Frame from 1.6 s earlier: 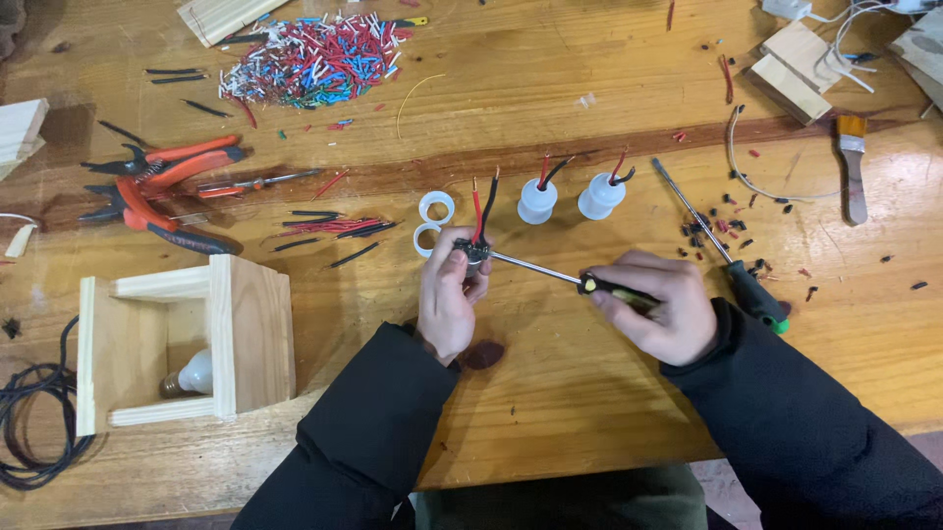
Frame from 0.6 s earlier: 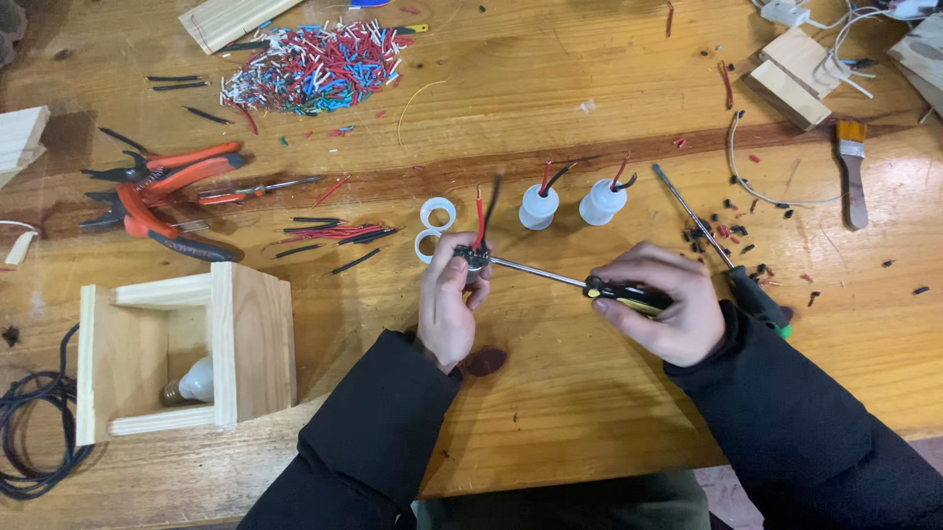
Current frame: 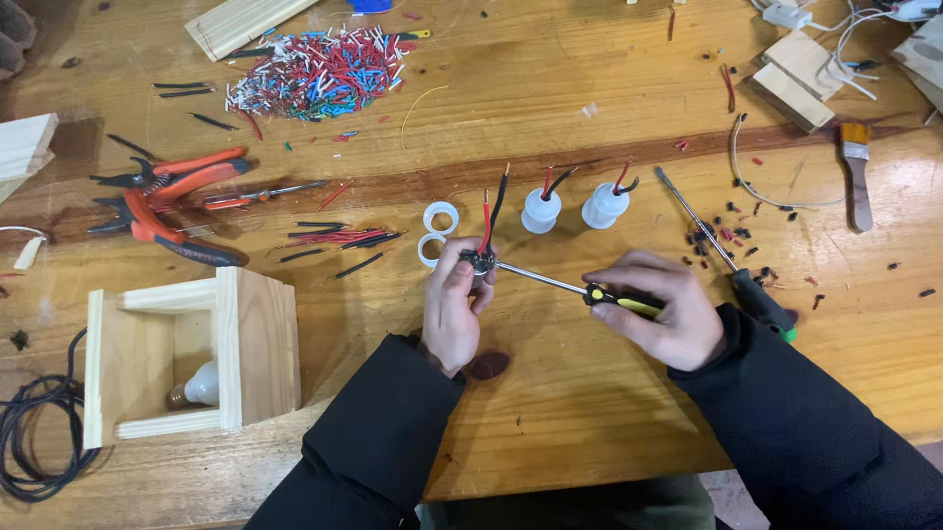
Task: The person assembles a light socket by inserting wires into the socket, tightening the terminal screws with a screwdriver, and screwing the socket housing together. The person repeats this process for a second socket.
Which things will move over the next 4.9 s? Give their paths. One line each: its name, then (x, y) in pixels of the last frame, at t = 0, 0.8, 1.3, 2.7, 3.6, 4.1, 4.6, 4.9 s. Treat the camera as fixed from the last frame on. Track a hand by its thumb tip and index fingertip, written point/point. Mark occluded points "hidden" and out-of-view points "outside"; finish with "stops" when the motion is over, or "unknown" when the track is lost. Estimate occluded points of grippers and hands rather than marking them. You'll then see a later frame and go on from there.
black and yellow screwdriver: (594, 294) (594, 287) (592, 290) (599, 276) (585, 278) stops
metal socket core: (479, 262) (476, 260) (478, 260) (462, 257) (543, 304) (514, 293) (505, 311) (504, 313)
short black wire: (498, 205) (497, 211) (505, 215) (481, 199) (603, 286) (626, 271) (603, 284) (604, 284)
short red wire: (488, 222) (481, 220) (483, 220) (455, 205) (583, 274) (545, 258) (534, 298) (533, 304)
left hand: (465, 264)/(493, 252) (461, 266)/(484, 248) (465, 266)/(484, 247) (450, 256)/(470, 235) (534, 301)/(561, 293) (550, 310)/(546, 281) (560, 311)/(552, 297) (562, 314)/(550, 294)
right hand: (593, 305)/(587, 289) (598, 300)/(600, 285) (604, 294)/(592, 289) (602, 288)/(589, 263) (602, 292)/(600, 281) (629, 276)/(621, 270) (604, 289)/(602, 282) (607, 288)/(601, 281)

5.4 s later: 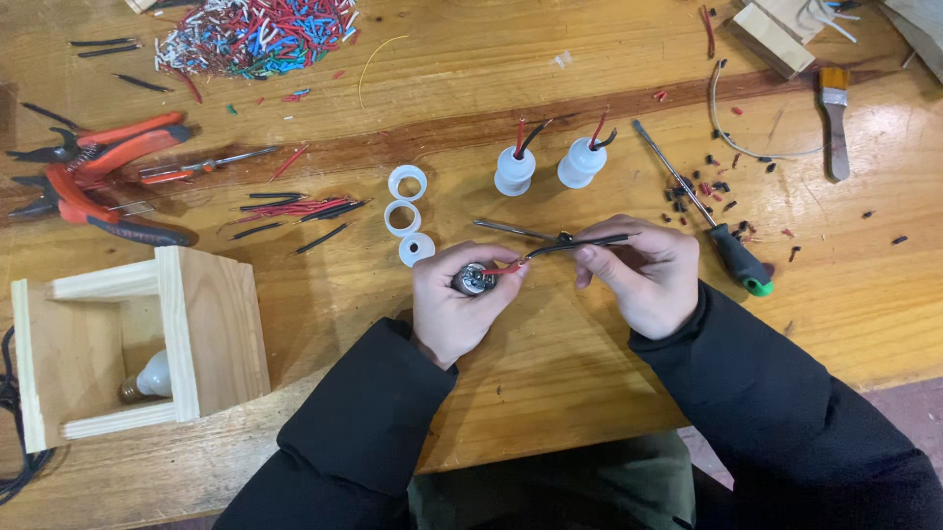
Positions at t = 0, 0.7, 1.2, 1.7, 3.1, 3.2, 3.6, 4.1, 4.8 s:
black and yellow screwdriver: (563, 238) (563, 238) (563, 238) (563, 238) (588, 233) (592, 236) (577, 256) (562, 268) (566, 270)
metal socket core: (473, 278) (472, 277) (376, 230) (393, 224) (425, 248) (422, 248) (429, 241) (434, 251) (435, 251)
short black wire: (579, 243) (574, 252) (535, 220) (434, 197) (423, 195) stops
short red wire: (504, 269) (500, 265) (358, 179) (389, 168) (422, 237) (425, 237) (465, 256) (476, 261) (474, 264)
left hand: (526, 266)/(520, 257) (517, 260)/(514, 258) (366, 223)/(379, 197) (388, 228)/(386, 202) (474, 236)/(450, 245) (471, 231)/(445, 233) (464, 231)/(462, 191) (478, 237)/(475, 224) (473, 238)/(475, 238)
right hand: (580, 248)/(578, 244) (573, 256)/(570, 252) (541, 224)/(531, 218) (441, 219)/(447, 201) (606, 252)/(583, 225) (607, 250)/(584, 226) (588, 266)/(567, 243) (573, 277)/(551, 258) (574, 285)/(552, 259)

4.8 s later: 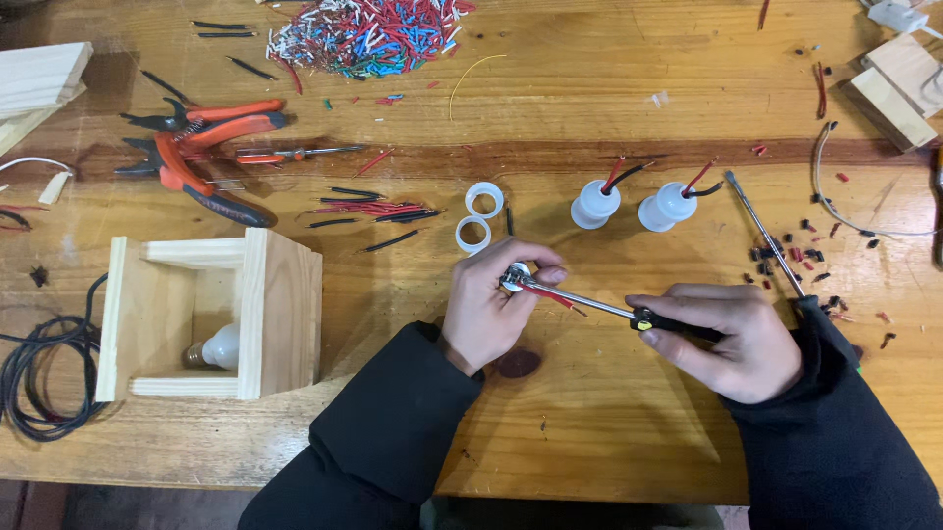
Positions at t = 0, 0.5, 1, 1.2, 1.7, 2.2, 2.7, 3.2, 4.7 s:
black and yellow screwdriver: (642, 318) (635, 325) (635, 319) (636, 318) (634, 312) (624, 315) stops
short red wire: (553, 297) (555, 283) (551, 267) (552, 274) (552, 261) (536, 258) (546, 268) (537, 269) (531, 256)
left hand: (555, 270)/(558, 271) (535, 283)/(554, 268) (541, 279)/(544, 266) (542, 276)/(542, 266) (534, 272)/(533, 247) (535, 260)/(538, 244) (547, 254)/(546, 248) stops
right hand: (650, 336)/(630, 304) (646, 337)/(640, 364) (644, 335)/(626, 303) (643, 334)/(631, 297) (646, 330)/(637, 292) (626, 328)/(634, 302) (641, 327)/(637, 345) (629, 331)/(622, 303) (619, 327)/(619, 306)

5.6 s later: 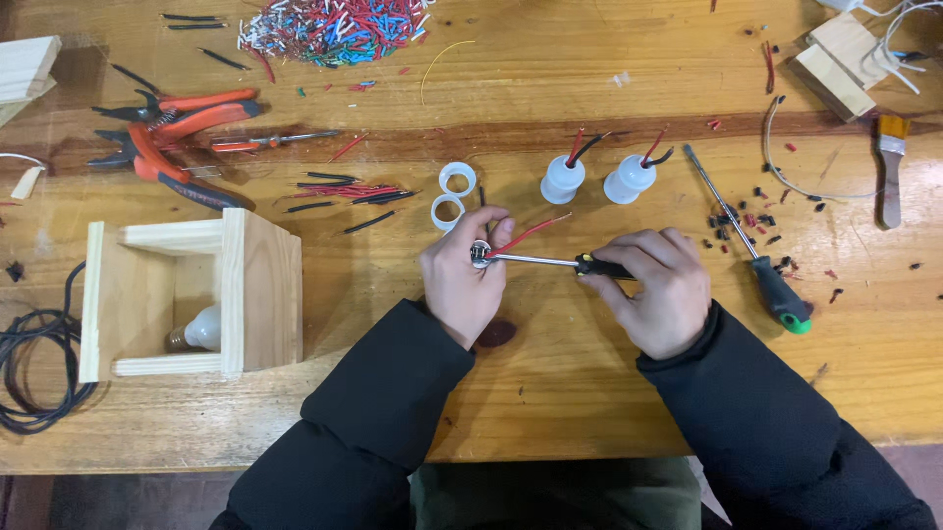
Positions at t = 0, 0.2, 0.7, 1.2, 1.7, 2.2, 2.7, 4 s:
black and yellow screwdriver: (585, 264) (587, 266) (611, 241) (621, 234) stops
metal socket core: (480, 253) (480, 253) (467, 246) (486, 252) (511, 267) (501, 271) (507, 279) (443, 237)
short red wire: (528, 233) (528, 233) (506, 219) (531, 231) (561, 256) (602, 226) (602, 230) (495, 204)
left hand: (509, 222)/(507, 220) (507, 223)/(508, 219) (496, 218)/(494, 212) (522, 232)/(520, 227) (542, 270)/(549, 242) (561, 268)/(550, 244) (555, 259)/(551, 260) (479, 216)/(483, 209)
right hand: (588, 266)/(598, 256) (580, 270)/(600, 260) (616, 248)/(627, 237) (599, 235)/(610, 215) (538, 263)/(533, 261) (596, 234)/(586, 237) (581, 239)/(577, 244) (491, 222)/(497, 209)

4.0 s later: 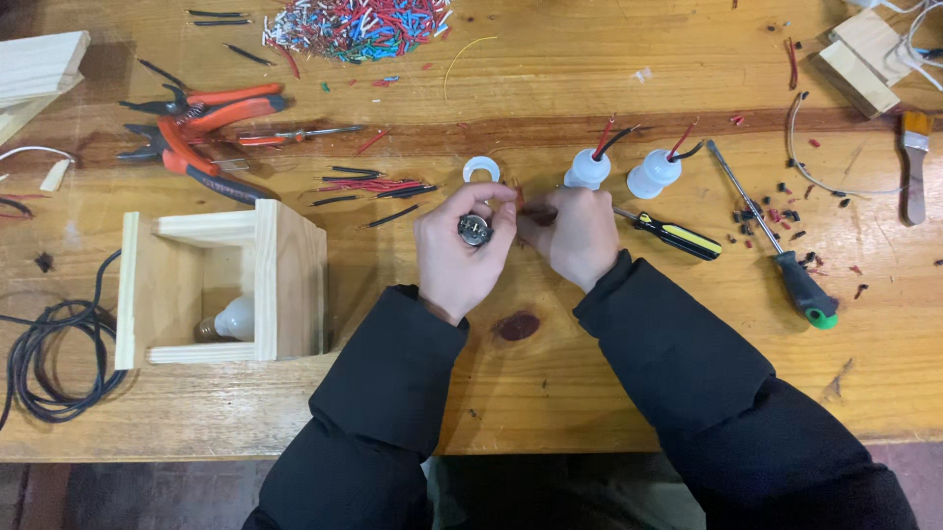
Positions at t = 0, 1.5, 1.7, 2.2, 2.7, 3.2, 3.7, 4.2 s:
metal socket core: (473, 230) (535, 223) (537, 234) (493, 274) (489, 272) stops
left hand: (508, 210)/(514, 202) (541, 246)/(539, 201) (551, 259)/(548, 216) (423, 186)/(429, 123) (423, 183)/(447, 128) (420, 176)/(458, 124) (414, 181)/(465, 129) (605, 286)/(611, 284)
right hand: (514, 217)/(519, 205) (561, 232)/(564, 213) (551, 236)/(553, 221) (506, 274)/(505, 265) (504, 275)/(498, 264) (500, 272)/(500, 270) (498, 274)/(503, 259) (755, 173)/(749, 183)

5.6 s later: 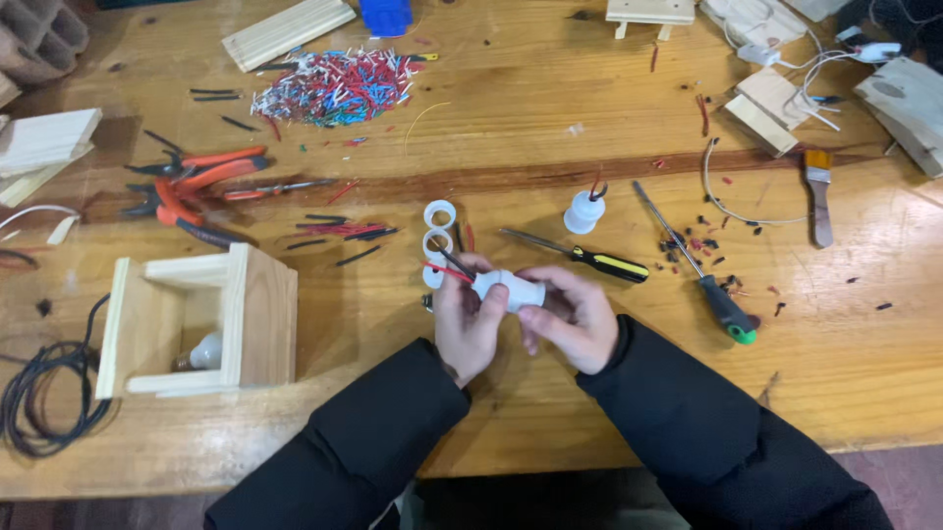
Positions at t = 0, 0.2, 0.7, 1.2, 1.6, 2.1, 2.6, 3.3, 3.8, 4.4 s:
white lamp socket with wires: (504, 290) (521, 301) (505, 310) (501, 317) (499, 314) (494, 313) (493, 302) (489, 303) (486, 302) (463, 297)
white plastic socket ring: (536, 294) (553, 301) (532, 314) (532, 315) (532, 312) (523, 309) (523, 296) (518, 298) (507, 321) (503, 364)
left hand: (502, 284)/(491, 269) (523, 318)/(508, 284) (501, 310)/(506, 302) (509, 309)/(504, 318) (510, 308)/(505, 313) (491, 300)/(499, 317) (497, 293)/(503, 315) (483, 298)/(506, 302) (483, 299)/(505, 304) (456, 293)/(478, 291)
right hand: (523, 314)/(517, 281) (548, 315)/(531, 290) (531, 308)/(526, 340) (513, 333)/(519, 325) (512, 330)/(516, 307) (508, 314)/(512, 281) (515, 318)/(521, 270) (518, 301)/(512, 295) (514, 306)/(517, 280) (493, 383)/(488, 355)

